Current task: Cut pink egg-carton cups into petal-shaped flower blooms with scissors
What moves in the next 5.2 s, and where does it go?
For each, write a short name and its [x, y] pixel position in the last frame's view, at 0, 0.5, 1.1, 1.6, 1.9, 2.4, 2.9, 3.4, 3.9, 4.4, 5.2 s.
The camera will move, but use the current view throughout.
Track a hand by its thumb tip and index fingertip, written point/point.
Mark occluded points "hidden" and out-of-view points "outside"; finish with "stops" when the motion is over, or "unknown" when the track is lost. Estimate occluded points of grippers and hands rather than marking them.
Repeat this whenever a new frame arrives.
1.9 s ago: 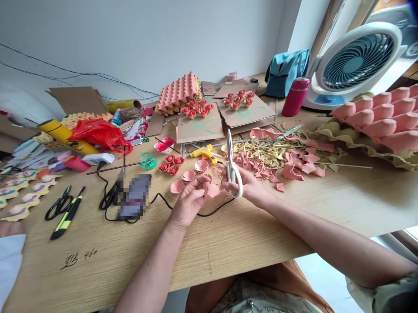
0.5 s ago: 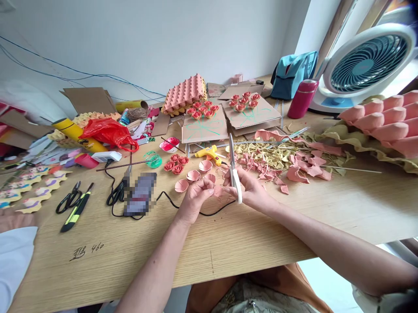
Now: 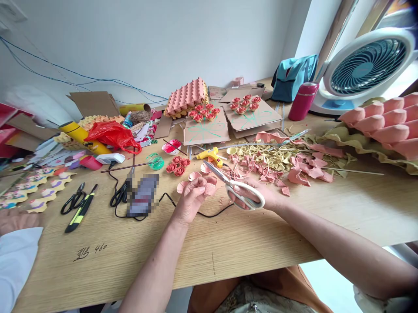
white-handled scissors: [234, 186] [235, 180] [229, 186] [227, 186] [227, 185] [227, 184] [227, 185] [226, 186] [225, 187] [225, 188] [226, 191]
left hand: [207, 188]/[204, 191] [211, 189]/[207, 193] [212, 182]/[210, 185] [209, 180]/[209, 182] [209, 181]/[208, 182] [204, 179]/[201, 179] [207, 181]/[206, 182] [211, 184]/[209, 184] [213, 186]/[213, 186] [213, 187]/[212, 188] [212, 188]/[214, 185]
right hand: [231, 189]/[234, 201] [232, 182]/[233, 194] [230, 194]/[239, 195] [230, 194]/[232, 189] [229, 193]/[232, 187] [228, 191]/[233, 185] [228, 192]/[233, 186] [228, 194]/[233, 186] [227, 196]/[231, 187] [228, 199]/[233, 190] [228, 202]/[234, 196]

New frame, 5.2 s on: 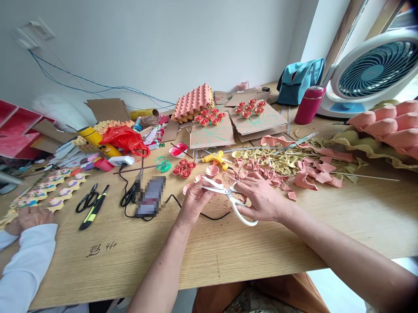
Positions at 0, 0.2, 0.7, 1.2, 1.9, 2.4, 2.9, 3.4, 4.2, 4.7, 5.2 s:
white-handled scissors: [231, 194] [230, 195] [230, 195] [234, 188] [244, 172] [241, 175] [242, 176] [241, 178] [239, 187] [234, 184] [234, 188]
pink egg-carton cup: [208, 185] [207, 186] [206, 186] [214, 188] [224, 199] [227, 195] [226, 193] [224, 190] [214, 171] [213, 176] [213, 179]
left hand: [217, 190]/[219, 187] [217, 191]/[217, 191] [217, 192]/[216, 193] [212, 188]/[213, 188] [225, 198]/[225, 188] [233, 204]/[231, 182] [224, 195]/[226, 180] [228, 197]/[226, 180] [219, 176]/[215, 161] [215, 183]/[210, 171] [217, 185]/[212, 175]
right hand: [233, 205]/[239, 199] [232, 205]/[240, 200] [231, 206]/[240, 201] [236, 194]/[247, 198] [233, 194]/[234, 182] [230, 196]/[234, 184] [229, 193]/[233, 185] [227, 196]/[233, 187] [244, 182]/[234, 202] [232, 192]/[240, 198] [232, 197]/[240, 197]

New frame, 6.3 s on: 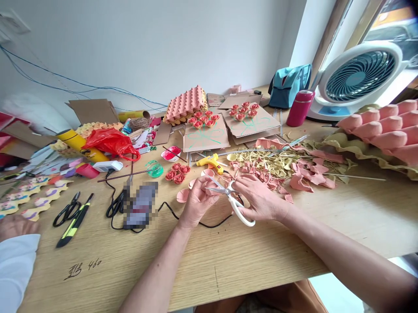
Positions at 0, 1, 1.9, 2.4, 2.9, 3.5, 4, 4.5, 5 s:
white-handled scissors: [230, 195] [230, 196] [230, 196] [229, 195] [234, 186] [241, 180] [239, 181] [239, 181] [234, 186]
pink egg-carton cup: [210, 187] [208, 188] [207, 186] [207, 184] [211, 184] [222, 195] [221, 197] [219, 194] [212, 188]
left hand: [220, 195]/[212, 180] [219, 198]/[213, 181] [215, 196]/[209, 175] [212, 195]/[206, 175] [213, 194]/[209, 177] [223, 197]/[220, 186] [218, 194]/[217, 184] [219, 196]/[218, 185] [209, 187]/[205, 185]
right hand: [232, 206]/[236, 200] [233, 210]/[236, 202] [232, 208]/[238, 204] [232, 207]/[239, 203] [230, 196]/[237, 198] [228, 196]/[234, 188] [227, 200]/[232, 190] [227, 199]/[232, 190] [235, 193]/[242, 197]

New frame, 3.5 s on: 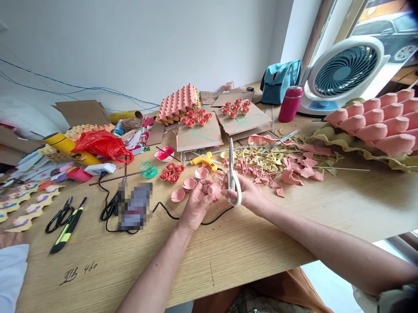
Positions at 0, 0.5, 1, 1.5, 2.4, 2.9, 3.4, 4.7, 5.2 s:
white-handled scissors: [233, 177] [231, 178] [231, 178] [227, 183] [223, 187] [222, 187] [220, 189] [221, 193] [223, 189]
pink egg-carton cup: [214, 192] [214, 195] [212, 192] [205, 187] [203, 187] [203, 186] stops
left hand: [215, 195]/[212, 184] [210, 192]/[210, 182] [211, 194]/[210, 183] [201, 186]/[198, 184] [199, 181]/[191, 177] [205, 184]/[197, 178] [208, 187]/[201, 178] [205, 188]/[194, 168] [204, 187]/[193, 167]
right hand: [220, 194]/[226, 185] [219, 197]/[225, 188] [219, 197]/[225, 187] [228, 190]/[235, 194] [225, 193]/[230, 192] [224, 195]/[229, 190] [223, 200]/[227, 190] [221, 204]/[230, 200] [224, 197]/[232, 198]

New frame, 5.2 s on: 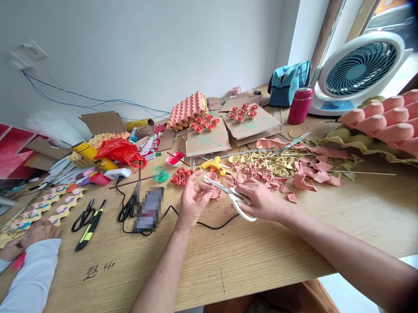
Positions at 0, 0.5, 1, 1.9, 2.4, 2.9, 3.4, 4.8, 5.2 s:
white-handled scissors: [232, 193] [243, 178] [244, 178] [241, 186] [232, 194] [235, 195] [232, 200] stops
pink egg-carton cup: [211, 188] [223, 204] [227, 199] [223, 196] [205, 185] [209, 188] [207, 187] [213, 190] [212, 190]
left hand: [213, 191]/[202, 171] [227, 204]/[219, 179] [233, 208]/[229, 183] [230, 203]/[225, 187] [209, 191]/[203, 176] [213, 194]/[207, 178] [210, 193]/[203, 179] [222, 196]/[213, 185] [222, 196]/[212, 186]
right hand: [233, 202]/[241, 202] [232, 199]/[236, 192] [230, 193]/[235, 188] [227, 203]/[235, 195] [232, 196]/[233, 210] [232, 201]/[236, 209] [228, 208]/[238, 210] [230, 212]/[236, 208] [229, 213]/[231, 207]

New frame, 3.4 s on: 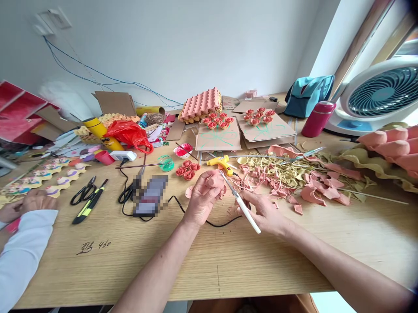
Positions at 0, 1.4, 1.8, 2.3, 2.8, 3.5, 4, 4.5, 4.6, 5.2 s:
white-handled scissors: [239, 200] [241, 202] [242, 201] [242, 201] [242, 200] [242, 201] [240, 197] [255, 181] [255, 181] [250, 187]
pink egg-carton cup: [217, 183] [223, 187] [223, 187] [223, 187] [224, 187] [222, 186] [219, 183] [234, 193] [234, 194] [227, 192]
left hand: [221, 190]/[214, 174] [232, 195]/[223, 182] [232, 194]/[223, 183] [231, 194]/[223, 182] [231, 193]/[224, 182] [228, 192]/[219, 175] [222, 188]/[215, 172] [240, 202]/[233, 191] [242, 205]/[234, 190] [227, 192]/[227, 185]
right hand: [235, 208]/[243, 212] [236, 212]/[242, 209] [237, 212]/[237, 207] [237, 211]/[244, 209] [237, 212]/[243, 209] [239, 210]/[246, 211] [241, 206]/[250, 211] [240, 198]/[244, 191] [240, 198]/[245, 190] [247, 191]/[249, 201]

